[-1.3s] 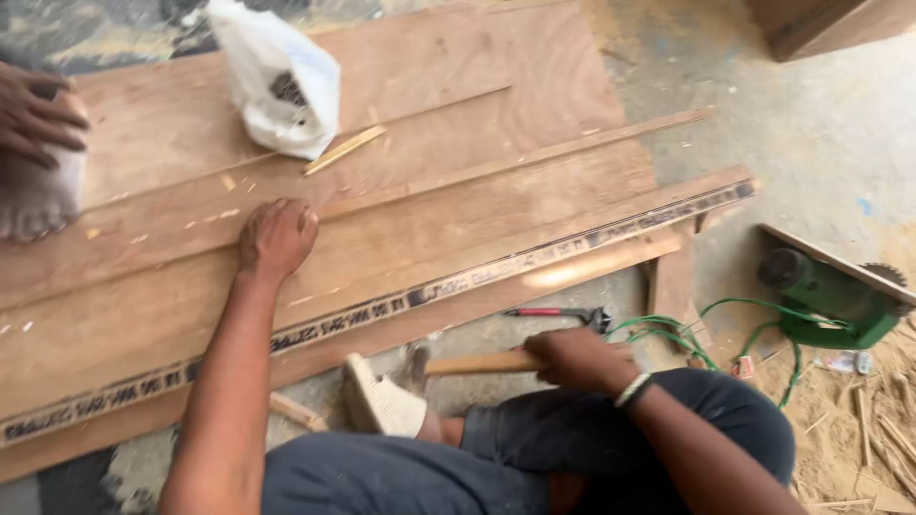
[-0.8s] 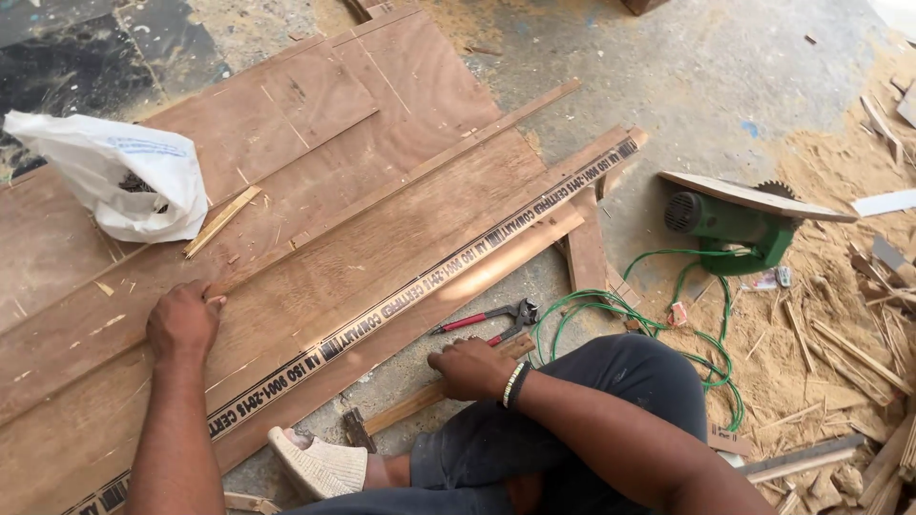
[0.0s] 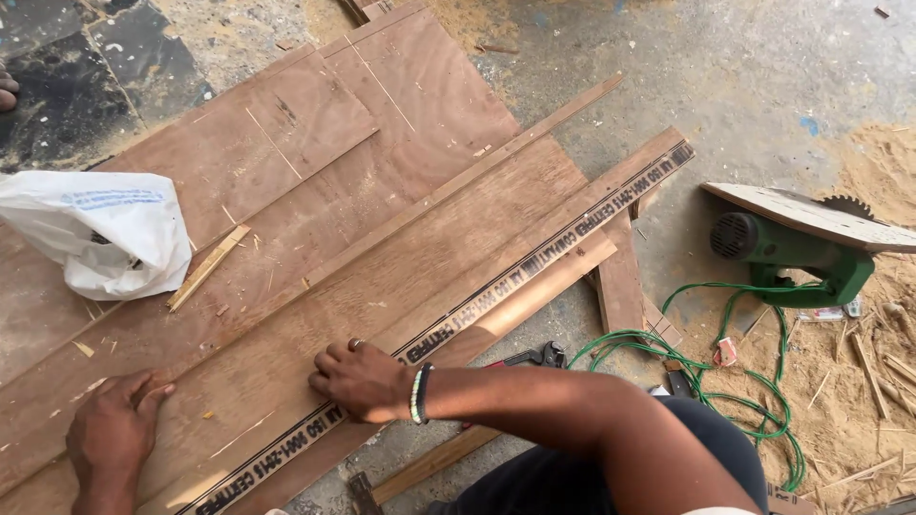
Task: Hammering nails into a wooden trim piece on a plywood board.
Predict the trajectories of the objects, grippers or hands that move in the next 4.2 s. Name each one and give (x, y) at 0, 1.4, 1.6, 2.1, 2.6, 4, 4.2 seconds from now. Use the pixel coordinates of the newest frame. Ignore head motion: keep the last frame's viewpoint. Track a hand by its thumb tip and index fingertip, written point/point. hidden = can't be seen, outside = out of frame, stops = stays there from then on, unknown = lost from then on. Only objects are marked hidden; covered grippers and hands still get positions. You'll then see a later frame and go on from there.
long plywood board with printed edge strip: (243, 408) (261, 424) (268, 407) (261, 413) stops
thin wooden trim strip: (150, 381) (179, 382) (188, 375) (172, 381) (179, 393) stops
left hand: (169, 390)/(146, 380) (166, 400)/(153, 400) (165, 400)/(153, 395) (146, 400)/(134, 396) (68, 224)/(80, 229) (251, 390)/(233, 397) (242, 375)/(239, 378)
right hand: (346, 404)/(326, 381) (431, 398)/(397, 358) (422, 394)/(390, 358) (429, 420)/(398, 379) (470, 453)/(448, 410) (448, 458)/(423, 439) (442, 456)/(433, 433)

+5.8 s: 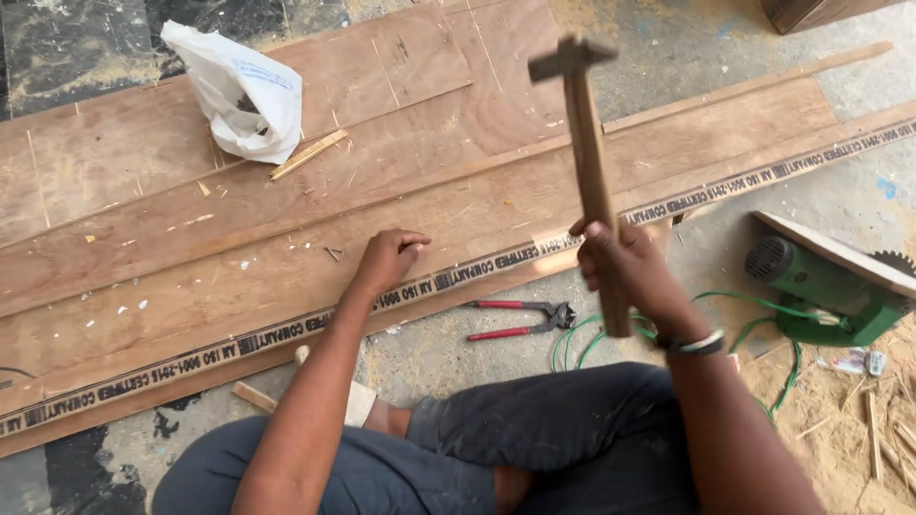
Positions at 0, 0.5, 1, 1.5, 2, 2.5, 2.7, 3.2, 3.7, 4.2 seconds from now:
wooden-handled hammer: (593, 172) (576, 205) (529, 191) (462, 215) (457, 237) (474, 233) (468, 239) (472, 233) (458, 234) (459, 239)
small steel nail: (419, 246) (427, 172) (429, 170) (433, 177) stops
left hand: (421, 246)/(426, 241) (428, 172)/(427, 168) (429, 178)/(425, 175) (432, 180)/(428, 179) (431, 183)/(427, 180) (411, 206)/(395, 188) (412, 204)/(396, 187) (446, 199)/(429, 176) (438, 182)/(431, 184) (438, 185)/(414, 166)
right hand: (592, 229)/(575, 237) (587, 252)/(575, 248) (538, 252)/(532, 245) (463, 275)/(476, 244) (471, 272)/(481, 244) (474, 283)/(480, 262) (469, 285)/(476, 261) (469, 283)/(474, 270) (463, 284)/(472, 259) (475, 277)/(481, 255)

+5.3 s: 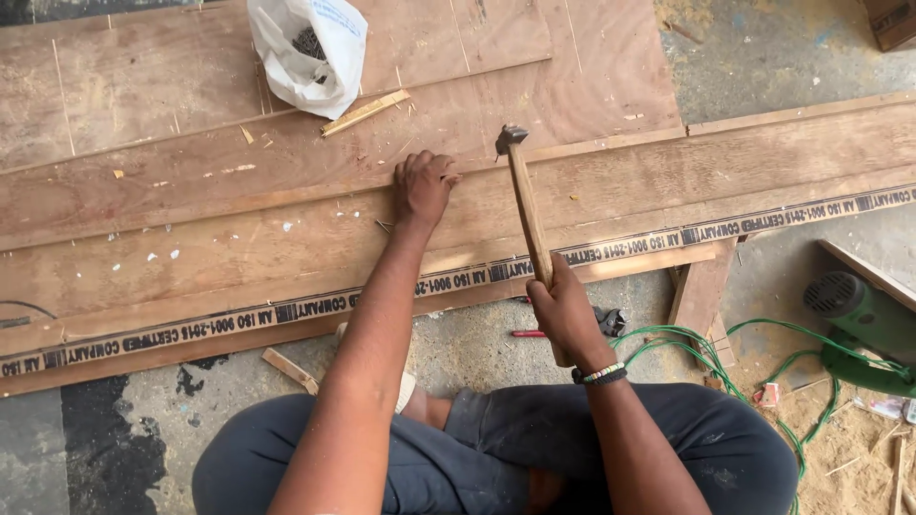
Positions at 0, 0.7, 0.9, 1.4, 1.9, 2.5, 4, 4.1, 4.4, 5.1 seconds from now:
wooden-handled hammer: (532, 229) (558, 222) (686, 103) (684, 108) (781, 134) (543, 212) (531, 236) (563, 237) (600, 261) (537, 288)
thin wooden trim strip: (351, 186) (351, 186) (351, 186) (351, 186) (351, 186) (351, 186) (351, 186) (351, 186) (351, 186) (324, 183)
left hand: (459, 178)/(451, 159) (462, 176)/(452, 159) (462, 178)/(451, 158) (462, 177)/(451, 160) (459, 179)/(450, 161) (460, 180)/(452, 163) (458, 181)/(445, 165) (457, 181)/(446, 164) (435, 183)/(424, 164) (285, 185)/(286, 183)
right hand: (533, 280)/(537, 264) (551, 262)/(552, 256) (595, 233)/(592, 205) (579, 228)/(581, 200) (622, 232)/(614, 215) (539, 262)/(541, 266) (545, 263)/(548, 263) (556, 274)/(556, 278) (600, 319)/(594, 306) (546, 329)/(547, 321)

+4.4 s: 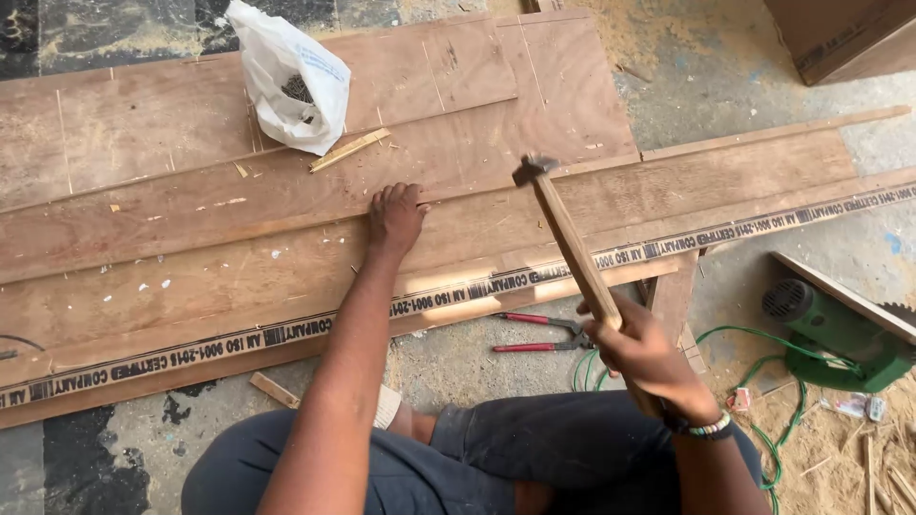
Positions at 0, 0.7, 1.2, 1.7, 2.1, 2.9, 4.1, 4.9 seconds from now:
wooden-handled hammer: (584, 272) (528, 301) (512, 297) (519, 306) (520, 303) (512, 302) (387, 255) (430, 284)
small steel nail: (355, 270) (355, 270) (355, 270) (363, 277) (353, 240) (329, 202) stops
left hand: (430, 208)/(420, 191) (289, 211)/(290, 210) (317, 212)/(311, 194) (356, 257)/(359, 260) (365, 238)/(360, 237) (350, 198)/(349, 195) (351, 206)/(349, 202) (336, 225)/(323, 209)
right hand: (586, 324)/(580, 314) (537, 339)/(538, 333) (530, 343)/(541, 325) (537, 350)/(546, 328) (537, 348)/(547, 331) (522, 343)/(520, 328) (386, 296)/(397, 283) (431, 323)/(431, 308)

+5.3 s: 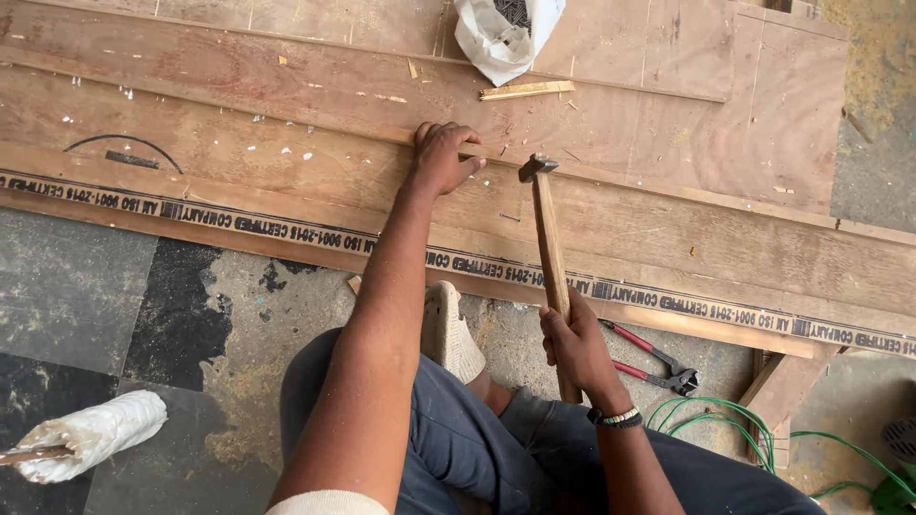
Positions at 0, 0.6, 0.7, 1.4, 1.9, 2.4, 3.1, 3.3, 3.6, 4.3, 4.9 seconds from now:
wooden-handled hammer: (552, 265) (546, 226) (540, 231) (544, 244) (535, 243) (727, 195) (585, 223) (590, 205) (572, 241) (573, 257) (573, 266)
left hand: (485, 164)/(477, 146) (481, 153)/(479, 153) (481, 150)/(477, 150) (479, 151)/(475, 144) (482, 150)/(478, 148) (483, 152)/(479, 155) (477, 132)/(462, 144) (475, 131)/(459, 149) (477, 130)/(460, 147) (490, 134)/(468, 144) (477, 167)/(478, 152)
right hand: (541, 309)/(542, 297) (538, 276)/(546, 247) (533, 281)/(548, 254) (551, 278)/(554, 270) (539, 288)/(537, 292) (625, 290)/(617, 292) (625, 230)/(636, 230) (626, 228)/(637, 228) (620, 230)/(627, 230) (564, 308)/(562, 289) (560, 301)/(547, 287)

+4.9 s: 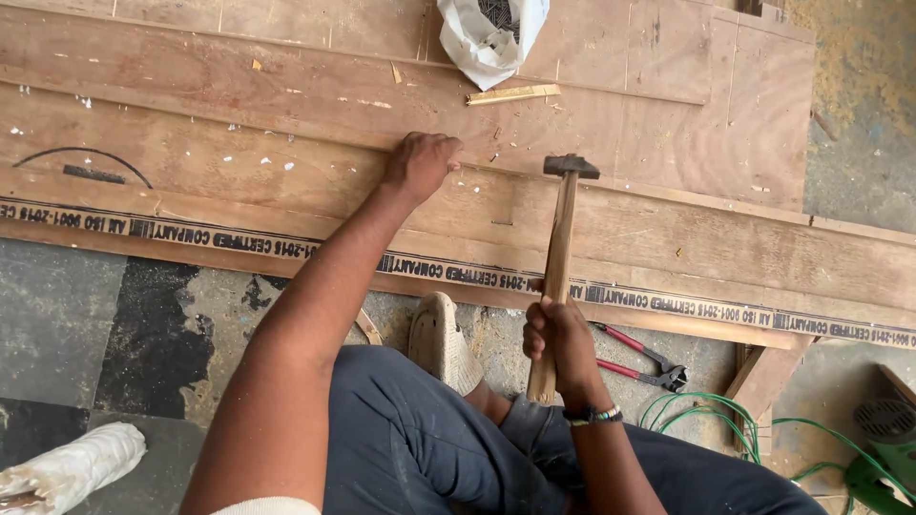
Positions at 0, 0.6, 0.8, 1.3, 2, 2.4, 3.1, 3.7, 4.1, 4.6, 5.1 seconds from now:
wooden-handled hammer: (558, 265) (517, 246) (564, 207) (563, 218) (672, 106) (615, 144) (680, 194) (540, 240) (538, 236) (594, 286) (567, 224)
left hand: (455, 164)/(455, 148) (456, 161)/(450, 148) (455, 158)/(448, 145) (449, 157)/(447, 144) (455, 160)/(454, 149) (449, 147)/(449, 144) (452, 160)/(451, 145) (456, 157)/(458, 141) (454, 152)/(455, 146) (488, 168)/(484, 150) (439, 150)/(423, 146)
right hand: (546, 301)/(532, 287) (504, 277)/(492, 270) (549, 268)/(551, 245) (552, 269)/(557, 257) (607, 236)/(606, 205) (593, 239)/(594, 216) (576, 265)/(572, 268) (537, 283)/(542, 285) (554, 276)/(556, 280) (575, 337)/(573, 335) (553, 293)/(546, 275)

